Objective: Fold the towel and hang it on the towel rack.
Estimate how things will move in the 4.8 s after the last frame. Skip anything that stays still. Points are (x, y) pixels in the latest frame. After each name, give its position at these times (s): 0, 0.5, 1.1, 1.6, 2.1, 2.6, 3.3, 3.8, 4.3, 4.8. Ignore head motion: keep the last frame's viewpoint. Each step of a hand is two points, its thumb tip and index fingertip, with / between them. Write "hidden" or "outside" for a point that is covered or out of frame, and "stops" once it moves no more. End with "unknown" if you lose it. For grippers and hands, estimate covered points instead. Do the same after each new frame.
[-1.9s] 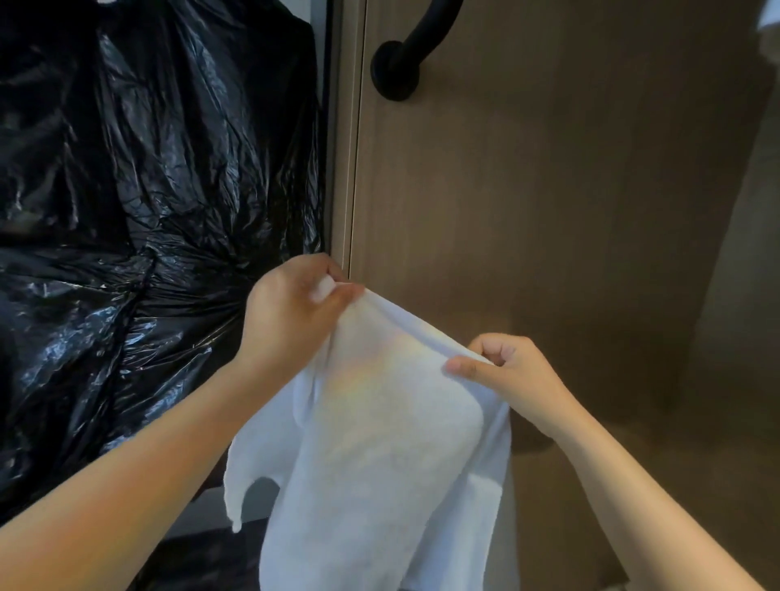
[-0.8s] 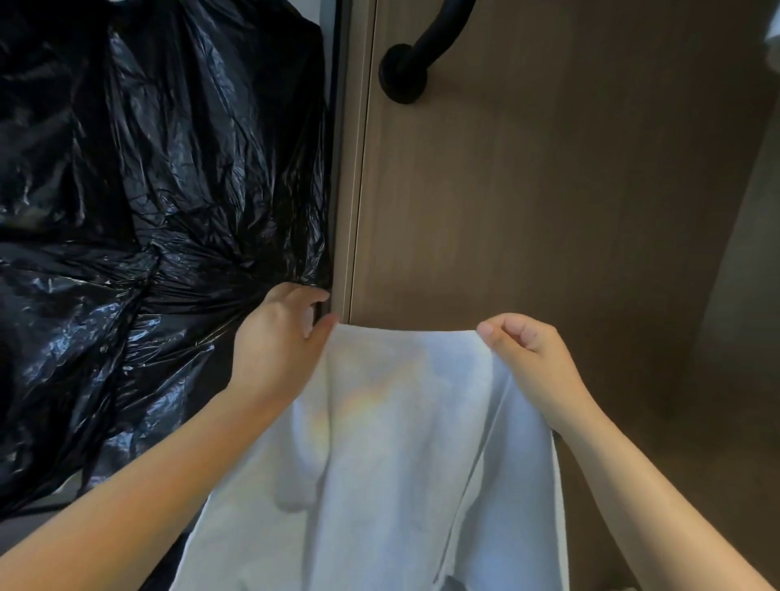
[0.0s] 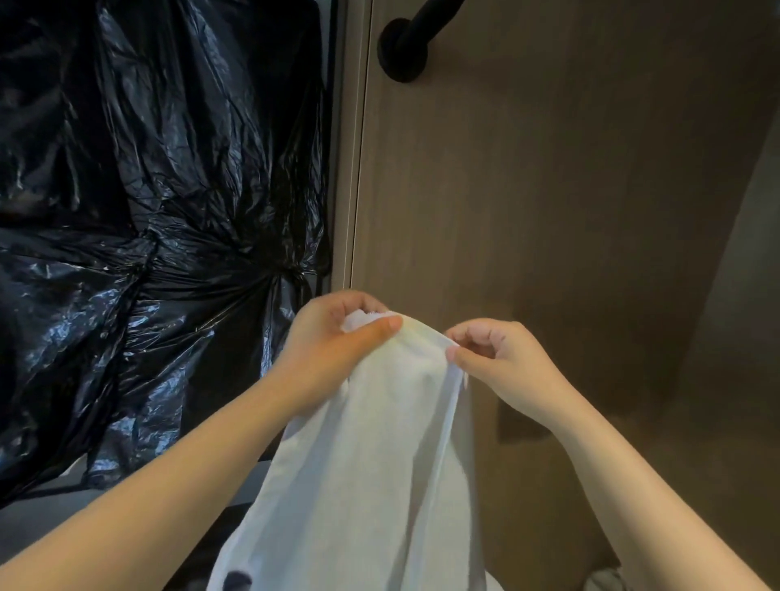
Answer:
white hand towel: (372, 469) (380, 454) (401, 444) (406, 494) outside outside outside outside outside outside
left hand: (397, 318)/(390, 326) (347, 283)/(342, 292) (325, 284)/(321, 286) (379, 314)/(375, 323) (347, 536)/(309, 497) (269, 571)/(261, 562) outside (324, 567)/(339, 565) outside/(360, 585) (337, 585)/outside
right hand: (444, 347)/(433, 351) (498, 381)/(492, 395) (542, 341)/(541, 361) (503, 332)/(488, 337) (450, 546)/(446, 570) (429, 563)/(426, 575) (405, 572)/(405, 584) (364, 560)/(365, 570) (359, 567)/(359, 578) (354, 569)/(359, 582)

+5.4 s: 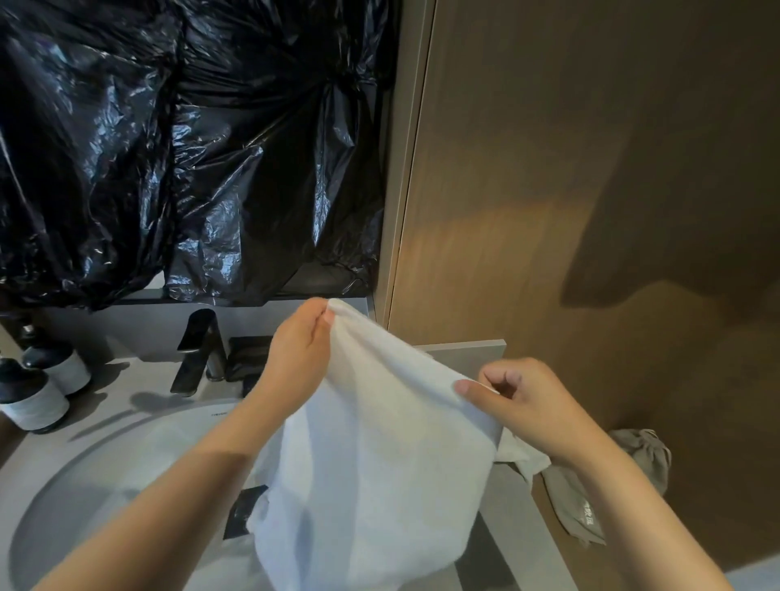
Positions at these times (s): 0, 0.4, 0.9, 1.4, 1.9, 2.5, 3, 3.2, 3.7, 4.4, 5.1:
white hand towel: (378, 463) (372, 431) (407, 368) (482, 201) (466, 242) (449, 330) (457, 337) (462, 338) (456, 338) (513, 295) (531, 310)
left hand: (324, 310)/(333, 328) (290, 274)/(299, 276) (295, 205)/(307, 215) outside/(310, 26) outside/(395, 23) (485, 195)/(496, 200) (492, 200)/(485, 178) (481, 229)/(484, 213) (483, 228)/(472, 244) (431, 251)/(422, 269) (403, 275)/(392, 294)
right hand: (455, 382)/(502, 414) (496, 396)/(539, 422) (567, 299)/(568, 306) (745, 23)/(733, 37) (670, 91)/(681, 93) (509, 204)/(497, 199) (512, 211)/(506, 229) (516, 209)/(510, 227) (522, 194)/(506, 203) (643, 66)/(621, 90) (646, 82)/(631, 105)

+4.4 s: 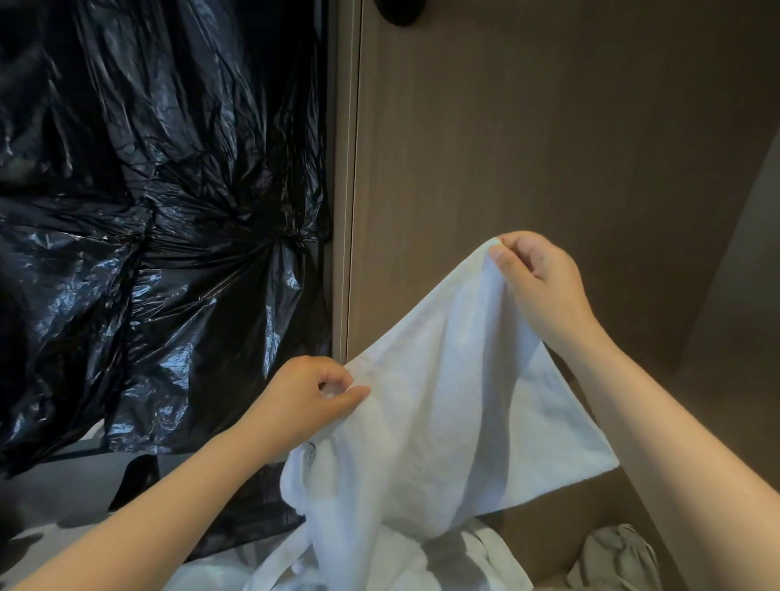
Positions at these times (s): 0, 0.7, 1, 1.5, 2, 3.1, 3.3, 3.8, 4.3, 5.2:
white hand towel: (439, 420) (459, 431) (459, 428) (456, 426) (416, 390) (363, 485) (364, 485) (371, 491) (399, 482) (409, 482)
left hand: (366, 385)/(360, 403) (346, 406)/(336, 426) (338, 411)/(310, 441) (310, 387)/(294, 416) (303, 245)/(302, 254) (422, 353)/(416, 356) (400, 375)/(392, 362) (387, 392)/(386, 393) (304, 458)/(306, 461) (308, 498)/(293, 511)
right hand: (497, 245)/(488, 258) (505, 251)/(500, 264) (512, 251)/(506, 263) (528, 256)/(524, 268) (580, 255)/(581, 258) (414, 376)/(403, 380) (423, 370)/(413, 386) (432, 353)/(434, 379) (483, 353)/(470, 369) (482, 356)/(476, 377)

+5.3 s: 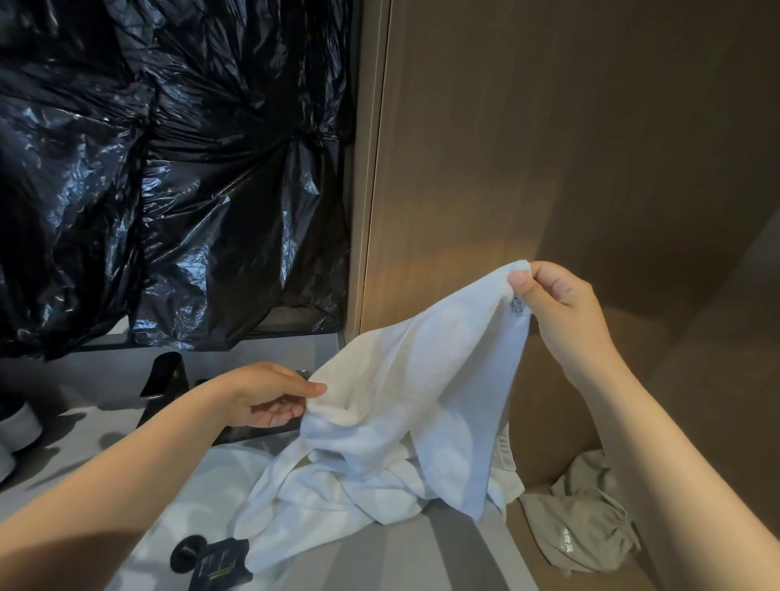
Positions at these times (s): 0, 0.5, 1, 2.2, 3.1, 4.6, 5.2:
white hand towel: (427, 390) (420, 390) (417, 385) (462, 255) (454, 290) (425, 443) (417, 460)
left hand: (324, 397)/(313, 402) (281, 381)/(277, 369) (282, 381)/(287, 378) (325, 71)/(304, 82) (314, 106)/(305, 121) (373, 342)/(373, 349) (397, 388)/(399, 378)
right hand: (515, 269)/(505, 291) (516, 269)/(503, 289) (518, 266)/(504, 285) (704, 91)/(664, 125) (684, 152)/(668, 201) (504, 348)/(496, 364) (420, 400)/(416, 388)

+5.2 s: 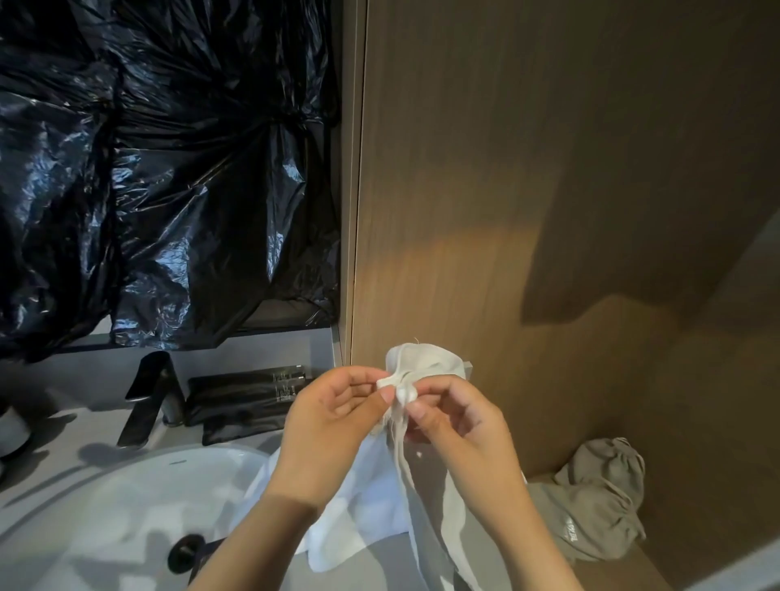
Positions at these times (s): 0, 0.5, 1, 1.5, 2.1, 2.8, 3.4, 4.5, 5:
white hand towel: (408, 469) (406, 478) (406, 483) (401, 480) (387, 505) (392, 492) (396, 495) (406, 432) (421, 390)
left hand: (388, 390)/(390, 379) (385, 408)/(389, 397) (397, 427)/(390, 400) (362, 419)/(368, 389) (341, 424)/(341, 393) (341, 417)/(350, 386) (342, 416)/(352, 388) (338, 327)/(343, 294) (337, 276)/(338, 240)
right hand: (411, 404)/(407, 390) (412, 406)/(420, 396) (414, 411)/(433, 417) (423, 429)/(425, 434) (436, 457)/(438, 467) (438, 430)/(437, 437) (442, 412)/(441, 416) (505, 321)/(505, 342) (531, 265)/(516, 243)

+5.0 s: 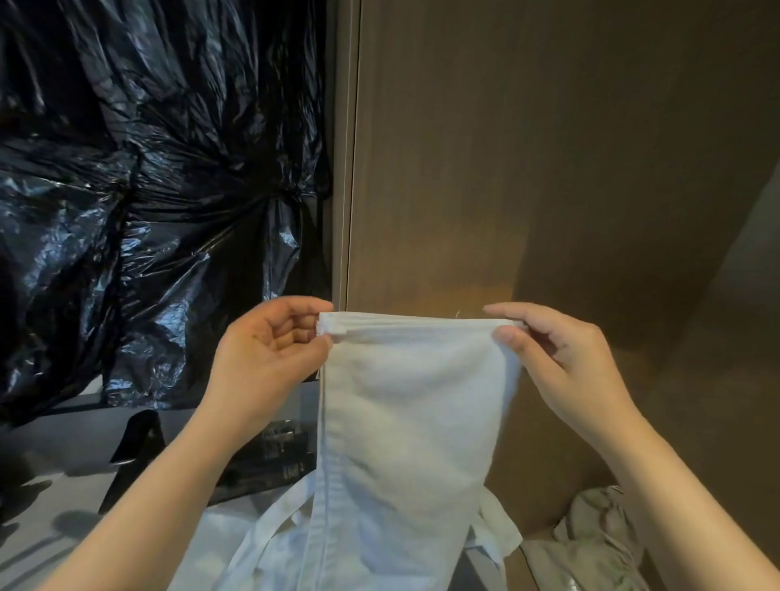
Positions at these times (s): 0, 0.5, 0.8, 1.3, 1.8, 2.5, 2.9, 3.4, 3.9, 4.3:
white hand towel: (408, 445) (363, 456) (368, 495) (381, 537) outside outside outside outside outside outside
left hand: (331, 340)/(332, 308) (385, 345)/(388, 310) (361, 367)/(362, 330) (356, 447)/(371, 424) (328, 558)/(333, 580) outside outside outside outside outside
right hand: (501, 327)/(487, 308) (417, 364)/(408, 338) (397, 365)/(404, 376) (389, 389)/(390, 404) (485, 455)/(481, 489) outside (543, 587)/outside outside outside outside

